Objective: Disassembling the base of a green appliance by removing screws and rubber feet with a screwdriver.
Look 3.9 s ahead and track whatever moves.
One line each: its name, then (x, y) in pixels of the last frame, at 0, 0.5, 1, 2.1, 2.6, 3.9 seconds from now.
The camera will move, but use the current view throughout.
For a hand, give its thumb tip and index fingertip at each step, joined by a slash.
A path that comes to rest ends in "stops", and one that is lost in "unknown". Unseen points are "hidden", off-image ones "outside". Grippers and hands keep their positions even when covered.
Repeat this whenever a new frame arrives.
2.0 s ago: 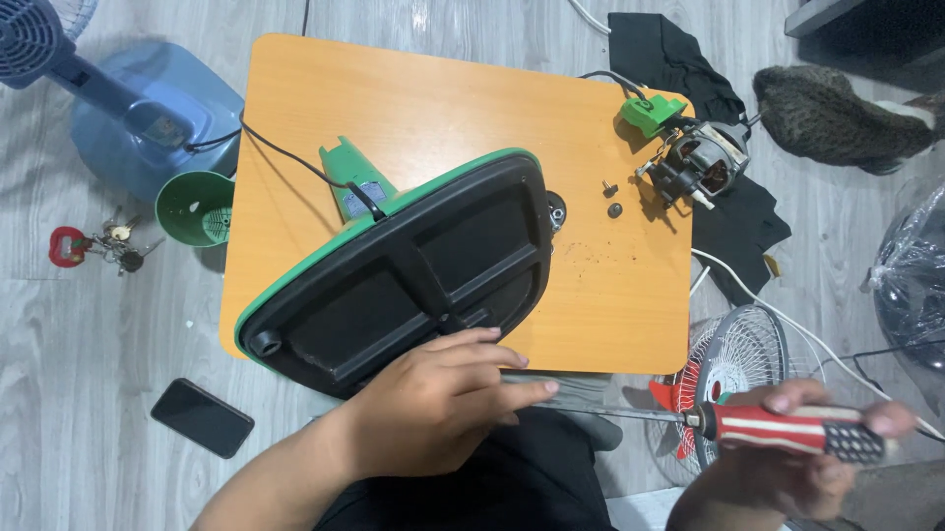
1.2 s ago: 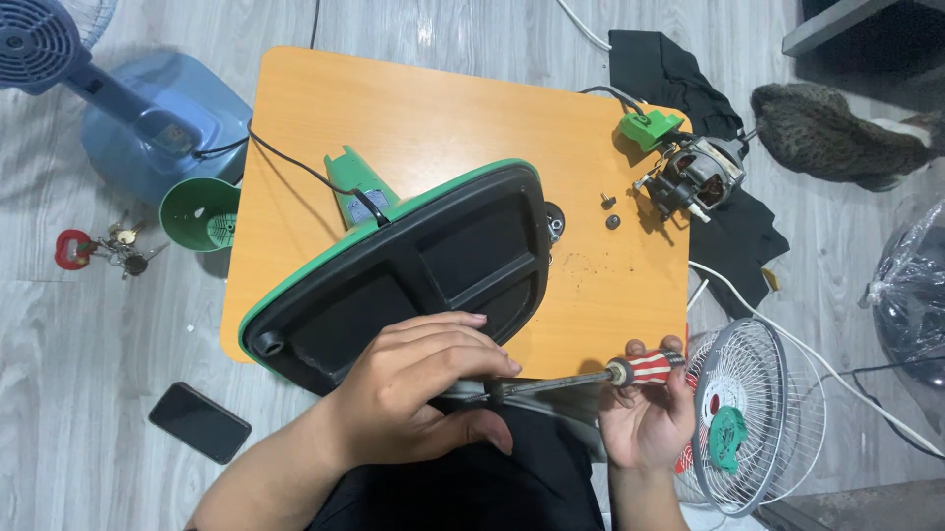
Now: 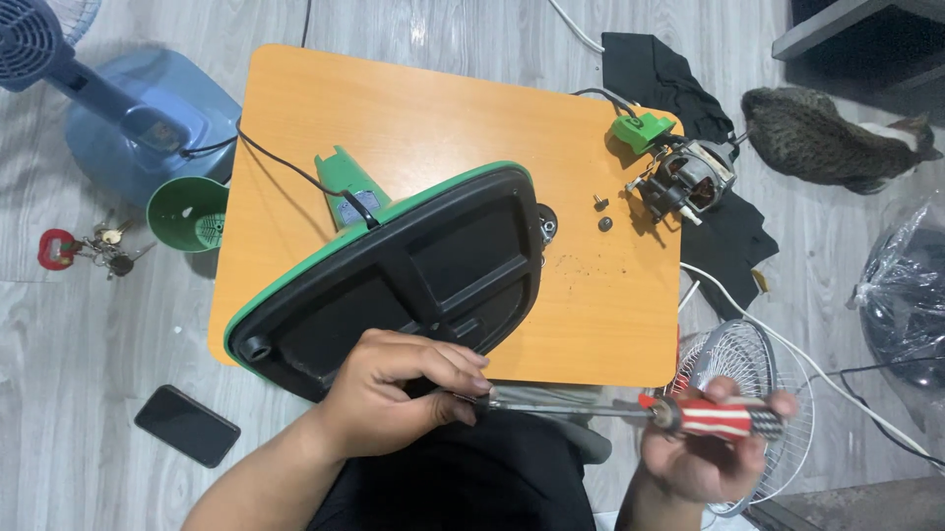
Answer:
screwdriver with American flag handle: (664, 414) (685, 435) (683, 473) (669, 443) (646, 409) (702, 333)
small black rubber foot: (481, 401) (472, 392) (471, 376) (480, 371) (473, 394) (563, 237)
left hand: (472, 411)/(470, 396) (467, 398)/(473, 382) (463, 379)/(462, 360) (477, 388)/(464, 372) (467, 414)/(461, 387) (465, 349)/(483, 260)
right hand: (745, 437)/(784, 404) (781, 488)/(841, 455) (771, 523)/(768, 480) (802, 488)/(742, 430) (721, 432)/(759, 403) (779, 383)/(810, 364)

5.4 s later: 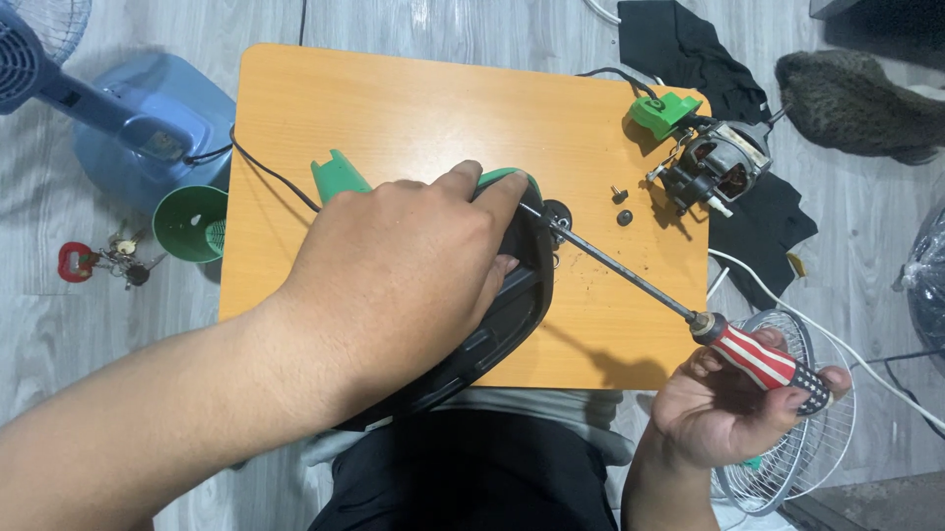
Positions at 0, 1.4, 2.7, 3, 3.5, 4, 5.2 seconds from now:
screwdriver with American flag handle: (706, 326) (713, 380) (698, 397) (701, 399) (701, 399) (706, 376) (721, 397)
left hand: (490, 254)/(492, 175) (512, 233)/(534, 191) (515, 223)/(512, 206) (518, 225)/(515, 206) (516, 221)/(516, 207) (527, 220)/(519, 204) (515, 213)/(516, 193)
right hand: (796, 388)/(841, 374) (800, 502)/(839, 445) (733, 471)/(788, 431) (777, 489)/(768, 429) (752, 512)/(823, 460) (734, 480)/(815, 443) (797, 495)/(846, 444)

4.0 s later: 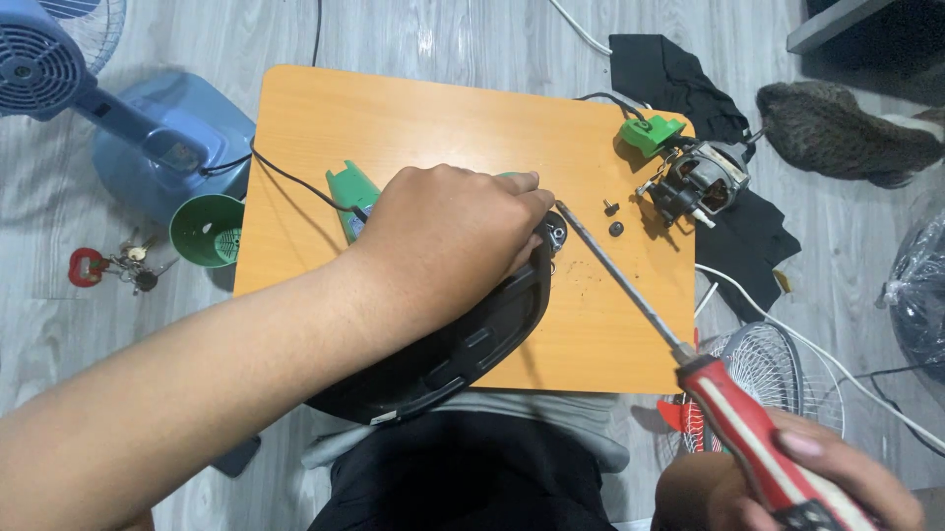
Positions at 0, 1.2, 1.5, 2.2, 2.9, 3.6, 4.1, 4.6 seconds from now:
screwdriver with American flag handle: (697, 372) (711, 389) (714, 386) (712, 388) (728, 347) (716, 368) (722, 355) (714, 359)
left hand: (524, 220)/(517, 206) (513, 214)/(513, 196) (517, 217)/(525, 183) (514, 219)/(525, 182) (510, 218)/(512, 194) (507, 222)/(522, 184) (505, 215)/(520, 177) (505, 214)/(508, 189)
right hand: (726, 471)/(801, 432) (784, 478)/(829, 429) (787, 485)/(829, 433) (790, 487)/(841, 436) (847, 458)/(905, 415) (817, 471)/(824, 414) (842, 448)/(854, 411) (828, 436)/(820, 457)

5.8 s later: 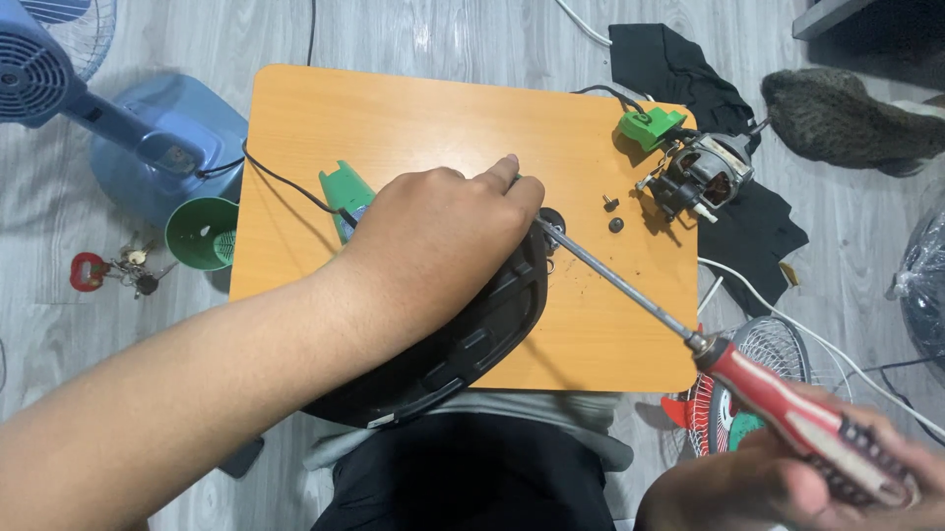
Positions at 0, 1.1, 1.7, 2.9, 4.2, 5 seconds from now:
screwdriver with American flag handle: (712, 354) (710, 367) (717, 341) (721, 326) hidden (717, 312)
green and black fan base: (453, 330) (455, 330) (450, 332) (451, 333) (448, 349) (441, 343)
right hand: (787, 482)/(891, 435) (794, 477)/(815, 404) (823, 479)/(905, 396) (797, 496)/(918, 403) unknown

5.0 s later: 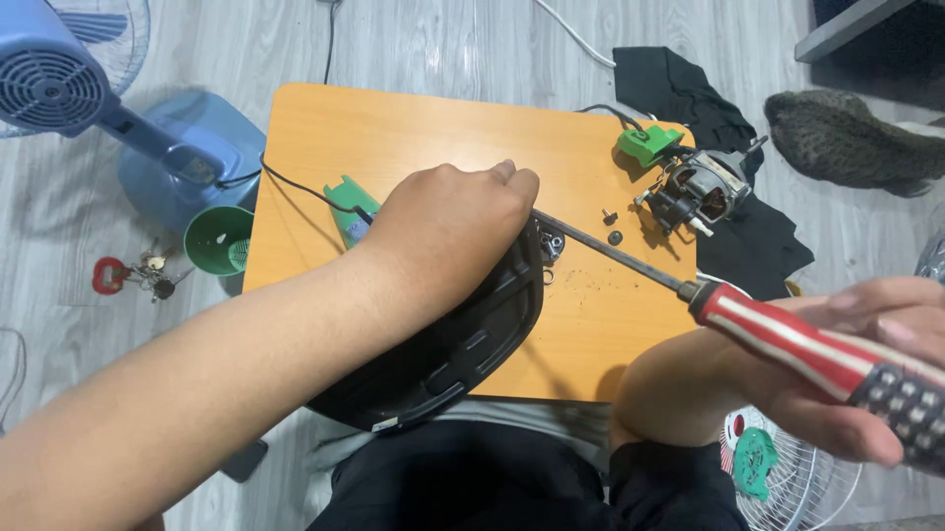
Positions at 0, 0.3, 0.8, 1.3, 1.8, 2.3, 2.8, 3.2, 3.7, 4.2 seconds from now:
screwdriver with American flag handle: (706, 301) (705, 290) (704, 278) (679, 273) (677, 266) (698, 255) (710, 251) (691, 259) (699, 249) (708, 237)
green and black fan base: (444, 327) (444, 325) (436, 319) (427, 313) stops
left hand: (500, 206)/(491, 201) (499, 204)/(494, 197) (501, 187)/(494, 184) (498, 188)/(488, 183) (491, 181)/(484, 177) (490, 173)/(494, 170) (495, 180)/(492, 176) (493, 178)/(486, 175) (494, 179)/(486, 177) (496, 182)/(487, 184)
right hand: (887, 359)/(860, 384) (875, 457)/(888, 363) (876, 414)/outside (822, 408)/outside (797, 371)/outside (853, 384)/outside (791, 367)/outside (847, 357)/outside (862, 384)/outside (834, 316)/outside

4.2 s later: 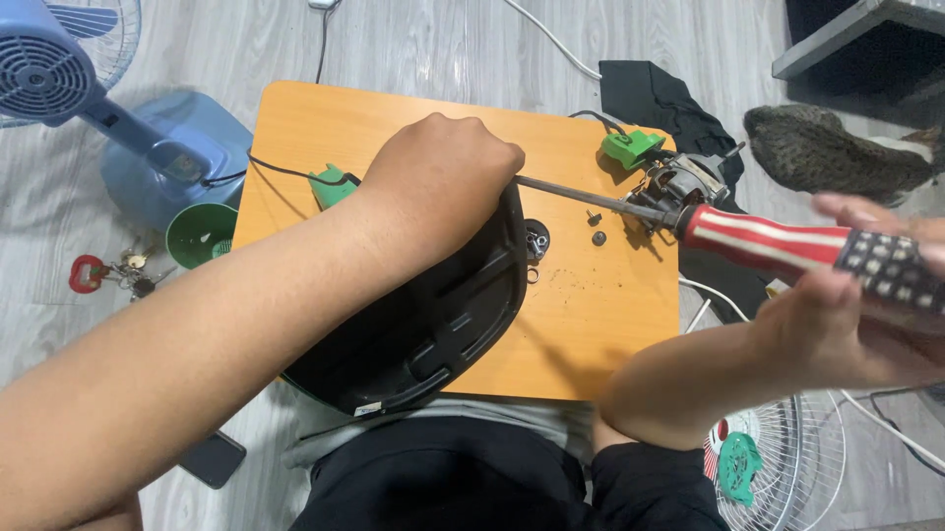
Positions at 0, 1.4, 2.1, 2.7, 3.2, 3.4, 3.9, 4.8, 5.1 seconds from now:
right hand: (805, 295)/(922, 229) (840, 307)/(916, 246) (848, 331)/(896, 288) (849, 330)/(918, 233) (864, 291)/(882, 247) (826, 316)/(897, 226) (836, 264)/(909, 303) (805, 357)/(899, 271) (854, 308)/(928, 279)

